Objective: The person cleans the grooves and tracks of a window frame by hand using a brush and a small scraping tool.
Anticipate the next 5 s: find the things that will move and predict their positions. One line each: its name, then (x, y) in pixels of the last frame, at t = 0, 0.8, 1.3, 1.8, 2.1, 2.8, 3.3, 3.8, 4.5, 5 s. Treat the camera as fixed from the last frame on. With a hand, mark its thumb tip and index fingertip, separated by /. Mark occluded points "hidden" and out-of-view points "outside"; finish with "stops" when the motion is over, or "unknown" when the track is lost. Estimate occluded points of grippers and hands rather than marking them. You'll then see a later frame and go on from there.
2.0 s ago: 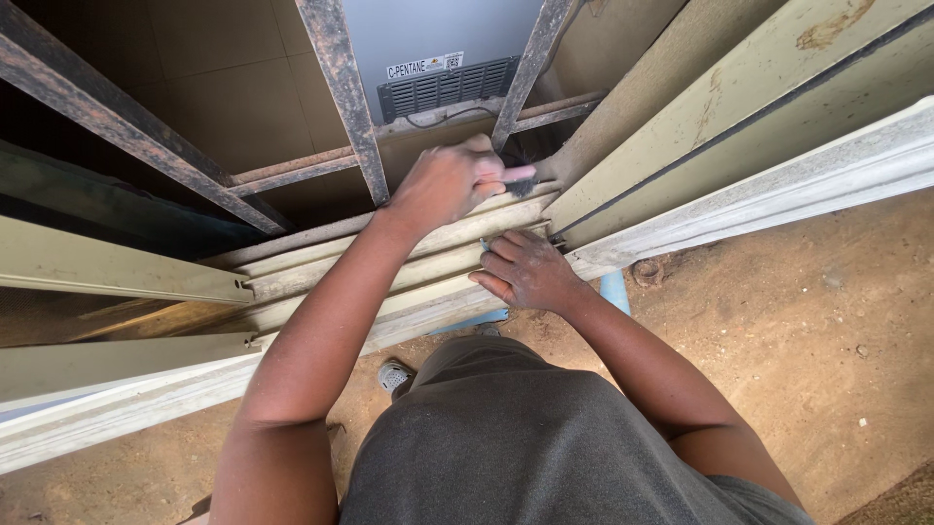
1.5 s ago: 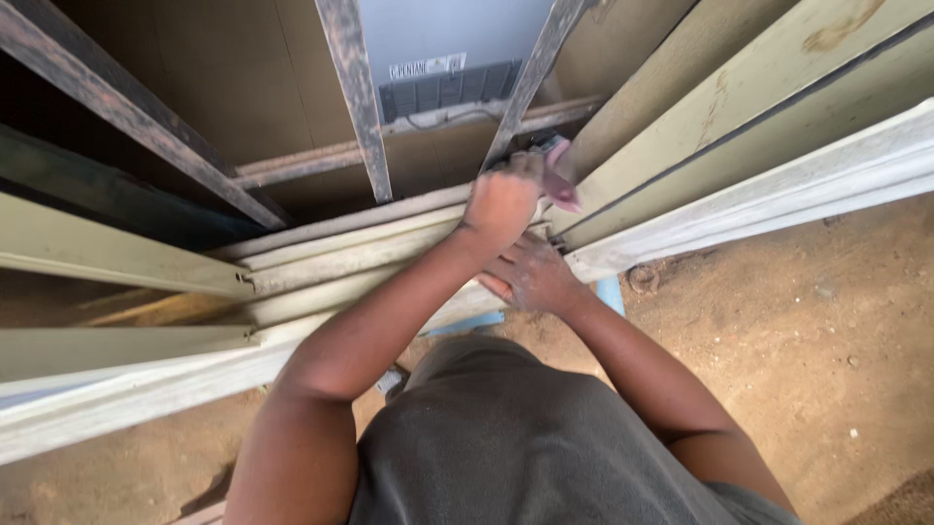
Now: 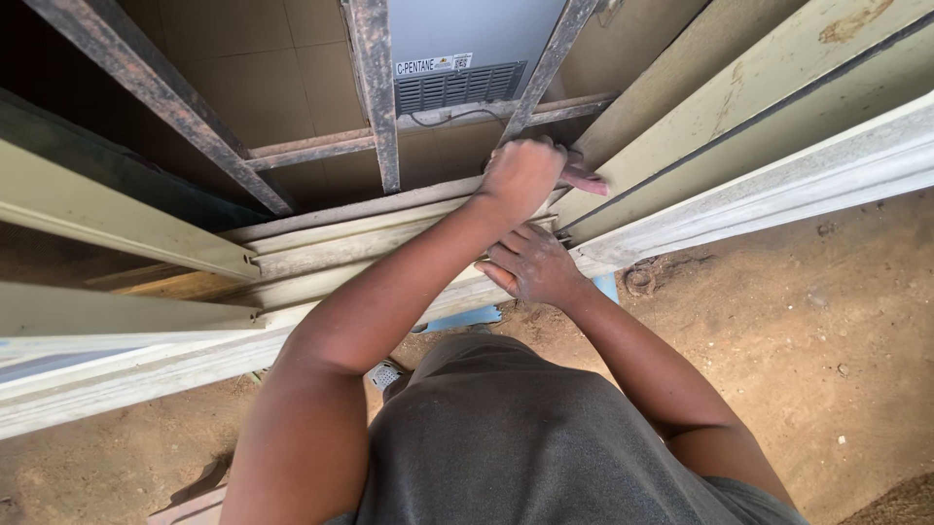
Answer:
pink-handled brush with black bristles: (572, 172) (467, 191) (458, 195) (383, 201) (342, 216) (418, 214) (454, 236) (343, 248) (351, 238) (357, 248)
small blue scraping tool: hidden (495, 230) (495, 232) (498, 230) (499, 230) (513, 225) (494, 182) (522, 217) (522, 220) (480, 232)
left hand: (547, 171)/(545, 170) (443, 203)/(465, 190) (436, 200)/(446, 192) (364, 208)/(367, 211) (310, 218)/(311, 219) (413, 235)/(424, 199) (446, 246)/(456, 218) (358, 255)/(345, 233) (358, 253)/(350, 228) (365, 263)/(349, 243)
right hand: (482, 268)/(494, 257) (482, 262)/(501, 254) (483, 264)/(501, 256) (486, 262)/(502, 252) (488, 263)/(503, 252) (492, 246)/(503, 244) (478, 242)/(471, 202) (525, 224)/(520, 208) (533, 225)/(527, 219) (488, 238)/(484, 231)

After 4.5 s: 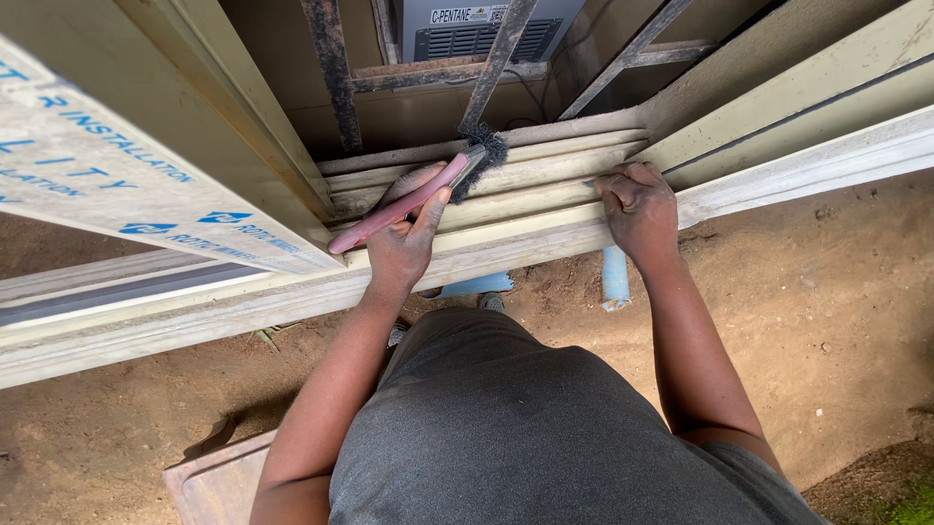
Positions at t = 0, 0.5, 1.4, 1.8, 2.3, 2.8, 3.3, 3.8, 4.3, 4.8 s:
pink-handled brush with black bristles: (441, 179) (454, 186) (471, 193) (467, 196) (453, 223) (450, 221) (450, 221) (455, 220) (430, 188) (425, 170)
small blue scraping tool: (593, 182) (552, 190) (684, 210) (637, 203) (614, 197) (604, 196) (582, 197) (560, 199) (540, 200) (501, 196)
left hand: (448, 194)/(439, 170) (459, 202)/(447, 180) (489, 202)/(472, 185) (474, 207)/(458, 184) (433, 233)/(445, 195) (432, 232)/(443, 193) (432, 228)/(443, 188) (436, 230)/(445, 189) (427, 200)/(421, 169) (430, 180)/(424, 154)
right hand: (603, 187)/(599, 180) (559, 196)/(557, 190) (704, 213)/(696, 206) (643, 226)/(642, 202) (617, 205)/(618, 200) (619, 204)/(617, 201) (584, 201)/(589, 201) (615, 198)/(613, 193) (556, 193)/(551, 198) (514, 194)/(517, 190)

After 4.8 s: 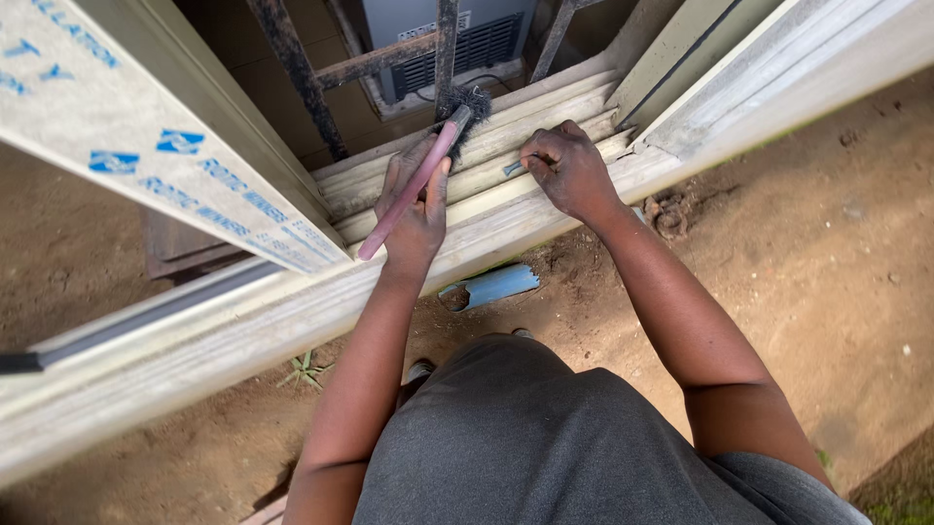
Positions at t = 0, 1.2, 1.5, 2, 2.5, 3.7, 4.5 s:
pink-handled brush with black bristles: (436, 153) (461, 144) (510, 127) (512, 171) (541, 156) (407, 173) (608, 174)
small blue scraping tool: (514, 168) (551, 67) (533, 102) (510, 150) (546, 121) (406, 148) (625, 132)
left hand: (442, 161)/(432, 139) (479, 143)/(465, 147) (496, 137)/(479, 149) (400, 202)/(409, 211) (399, 194)/(407, 227) (427, 203)/(424, 210) (419, 203)/(421, 230)
right hand: (525, 162)/(527, 158) (573, 123)/(564, 84) (534, 155)/(527, 125) (545, 169)/(522, 171) (575, 149)/(550, 149) (443, 180)/(417, 163) (642, 172)/(631, 159)

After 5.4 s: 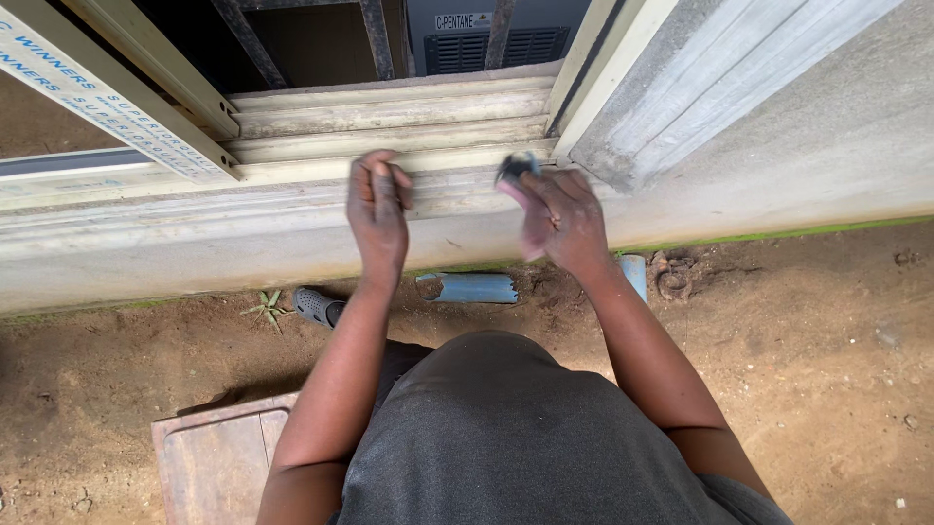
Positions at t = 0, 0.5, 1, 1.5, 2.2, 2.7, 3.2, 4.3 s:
pink-handled brush with black bristles: (525, 197) (519, 261) (567, 208) (585, 206) (562, 203) (571, 205) (563, 216) (527, 174)
small blue scraping tool: (528, 159) (541, 158) (554, 157) (560, 143) (470, 145) hidden hidden (438, 128)
left hand: (381, 168)/(398, 161) (510, 232)/(513, 215) (554, 166)/(549, 154) (548, 162)/(548, 146) (463, 148)/(458, 145) (529, 140)/(524, 142) (522, 135)/(520, 127) (439, 137)/(435, 131)
right hand: (534, 197)/(527, 173) (536, 257)/(511, 231) (567, 215)/(562, 195) (574, 210)/(574, 190) (539, 192)/(544, 174) (545, 195)/(552, 173) (542, 196)/(549, 176) (521, 164)/(522, 147)

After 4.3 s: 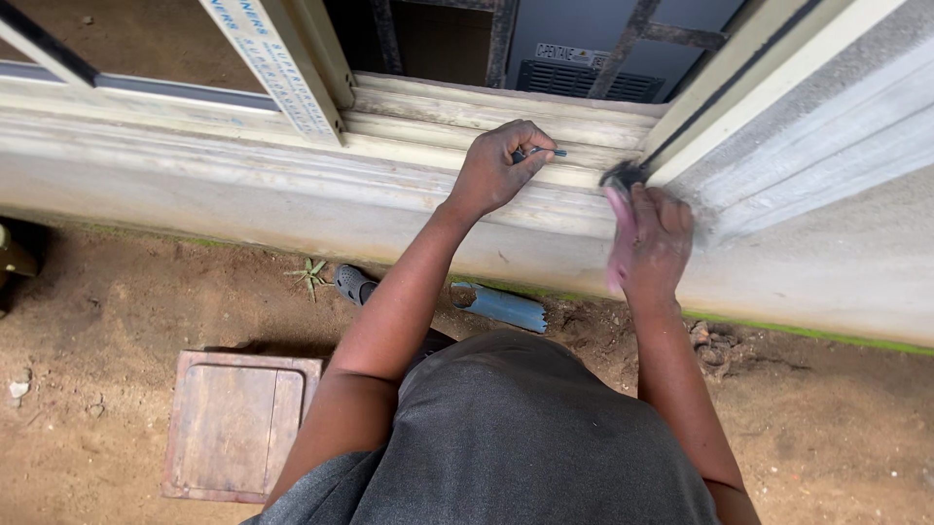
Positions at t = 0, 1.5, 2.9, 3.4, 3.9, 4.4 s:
pink-handled brush with black bristles: (622, 216) (586, 175) (588, 181) (600, 135) outside outside
small blue scraping tool: (555, 152) (361, 106) hidden hidden hidden hidden
sliding glass window sash with blue-printed tape: (277, 70) (236, 68) outside stops
left hand: (553, 160)/(550, 153) (331, 85)/(343, 76) (382, 106)/(382, 103) (341, 82)/(333, 86) (333, 92)/(327, 100) (359, 115)/(353, 117)
right hand: (618, 205)/(625, 190) (580, 163)/(590, 148) (585, 171)/(592, 154) (559, 144)/(563, 121) outside outside

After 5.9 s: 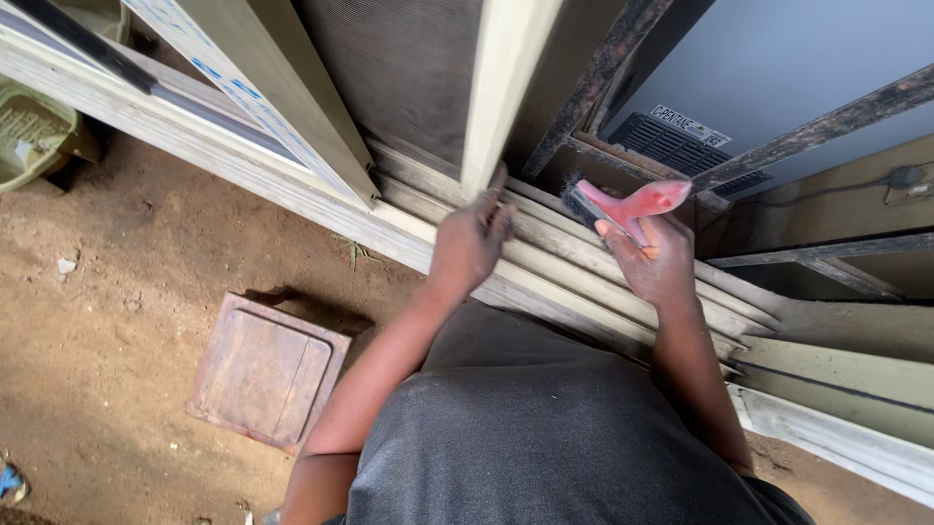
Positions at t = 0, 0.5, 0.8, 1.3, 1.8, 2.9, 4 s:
pink-handled brush with black bristles: (616, 209) (609, 222) (581, 242) (546, 218) (487, 194) (410, 232) (389, 231)
small blue scraping tool: hidden hidden hidden hidden (459, 201) (473, 148) hidden
cream-framed sliding mesh screen: (511, 88) (386, 94) (380, 80) stops
left hand: (522, 208)/(506, 165) (432, 151)/(429, 127) (413, 173)/(414, 165) (432, 171)/(449, 175) (487, 215)/(471, 179) (386, 195)/(421, 200) (373, 201)/(398, 219)
right hand: (601, 226)/(616, 206) (599, 237)/(604, 221) (590, 252)/(596, 236) (541, 236)/(550, 218) (499, 220)/(507, 208) (475, 163)/(475, 163) (445, 160)/(445, 166)

